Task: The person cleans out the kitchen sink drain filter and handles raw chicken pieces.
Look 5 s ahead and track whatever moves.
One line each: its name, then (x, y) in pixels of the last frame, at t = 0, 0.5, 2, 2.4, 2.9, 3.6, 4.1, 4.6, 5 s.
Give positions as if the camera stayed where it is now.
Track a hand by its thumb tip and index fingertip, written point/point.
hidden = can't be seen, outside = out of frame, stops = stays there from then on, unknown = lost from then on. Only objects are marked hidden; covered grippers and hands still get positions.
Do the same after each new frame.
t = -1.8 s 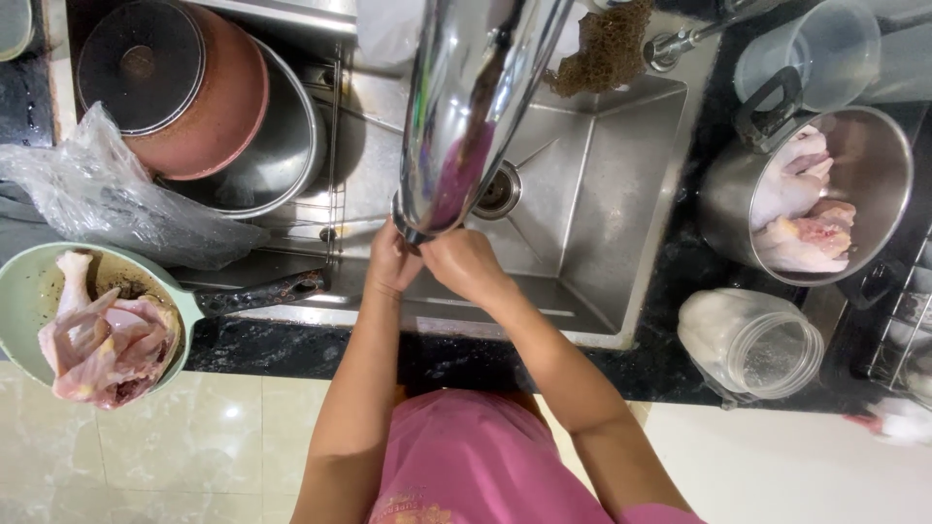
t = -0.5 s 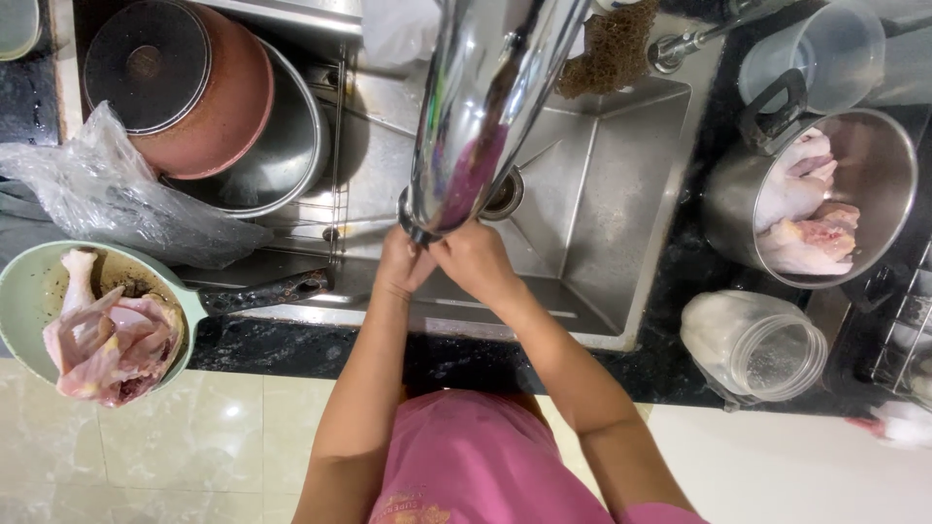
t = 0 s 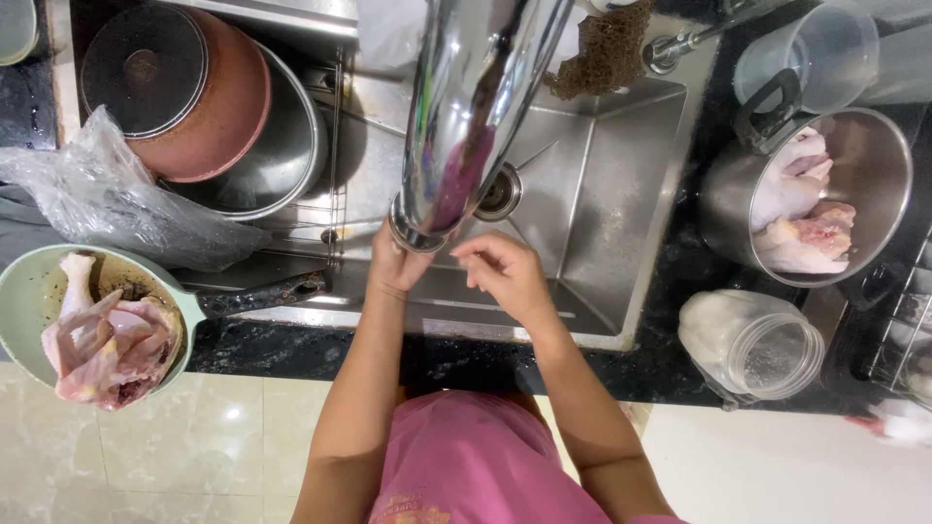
round metal sink drain filter basket: (414, 237) (413, 227) (446, 231) (447, 237) (441, 232) (440, 230) (444, 238) (415, 224) (407, 225)
left hand: (402, 201)/(434, 192) (396, 195)/(428, 183) (424, 208)/(449, 208) (428, 204)/(449, 213) (413, 211)/(435, 214) (409, 213)/(426, 223) (426, 215)/(440, 224) (378, 203)/(415, 206) (373, 205)/(412, 199)
right hand: (468, 260)/(459, 252) (477, 243)/(469, 239) (473, 186)/(473, 178) (458, 232)/(446, 211) (470, 230)/(474, 228) (474, 226)/(476, 221) (454, 234)/(458, 229) (480, 236)/(480, 233) (459, 239)/(456, 230)

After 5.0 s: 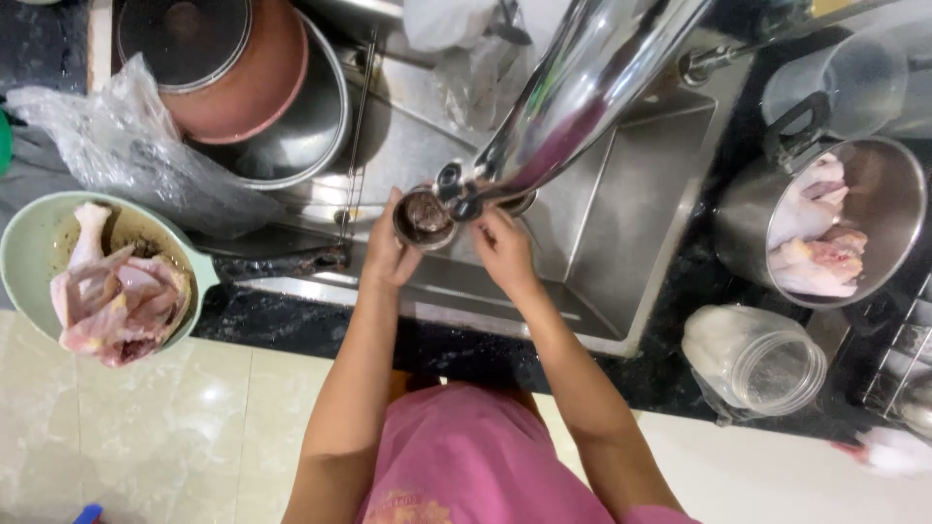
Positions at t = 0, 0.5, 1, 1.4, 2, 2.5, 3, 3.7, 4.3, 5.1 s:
round metal sink drain filter basket: (425, 218) (432, 223) (443, 227) (437, 218) (442, 219) (444, 219) (452, 225) (457, 231) hidden hidden
left hand: (394, 195)/(433, 193) (406, 192)/(441, 194) (415, 204)/(438, 201) (420, 209)/(430, 216) (426, 213)/(439, 217) (428, 211)/(439, 218) (430, 213)/(446, 214) (444, 221)/(457, 224) (461, 230)/(462, 224) (443, 212)/(461, 216)
right hand: (473, 239)/(472, 229) (453, 251)/(452, 233) (483, 227)/(479, 229) (486, 222)/(485, 211) (482, 219)/(481, 202) (493, 222)/(496, 211) (477, 227)/(483, 220) (472, 225)/(478, 216) (472, 214)/(475, 192) (472, 223)/(471, 204)

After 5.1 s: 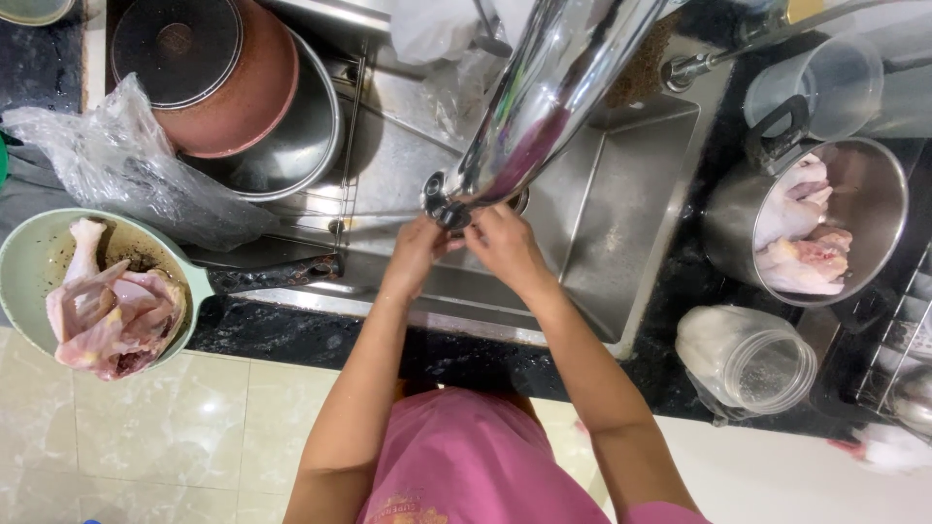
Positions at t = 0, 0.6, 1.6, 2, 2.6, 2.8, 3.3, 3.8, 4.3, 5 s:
round metal sink drain filter basket: hidden (464, 225) (480, 248) (477, 241) (465, 211) (468, 213) (484, 209) (492, 190) stops
left hand: (438, 215)/(456, 218) (446, 223)/(453, 217) (449, 224)/(461, 214) (447, 221)/(461, 212) (441, 210)/(441, 207) (448, 208)/(444, 203) (476, 207)/(476, 203) (474, 211)/(480, 214) (480, 234)/(481, 227) (367, 236)/(371, 228)
right hand: (467, 226)/(466, 207) (499, 228)/(500, 221) (519, 266)/(520, 255) (514, 248)/(517, 243) (517, 234)/(510, 230) (513, 234)/(507, 230) (552, 231)/(548, 224) (537, 233)/(533, 223) (515, 237)/(503, 212) (445, 240)/(446, 233)

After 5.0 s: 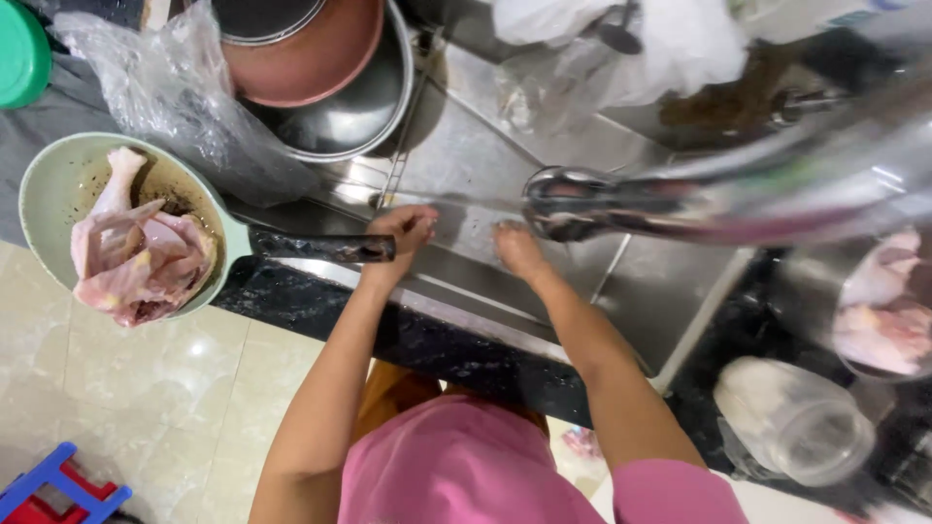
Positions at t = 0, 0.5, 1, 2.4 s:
left hand: (432, 221)/(436, 213) (406, 215)/(408, 211) (394, 212)/(398, 202) (390, 208)/(393, 197)
right hand: (495, 235)/(496, 228) (452, 225)/(434, 210) (404, 210)/(400, 210) (468, 220)/(468, 219)

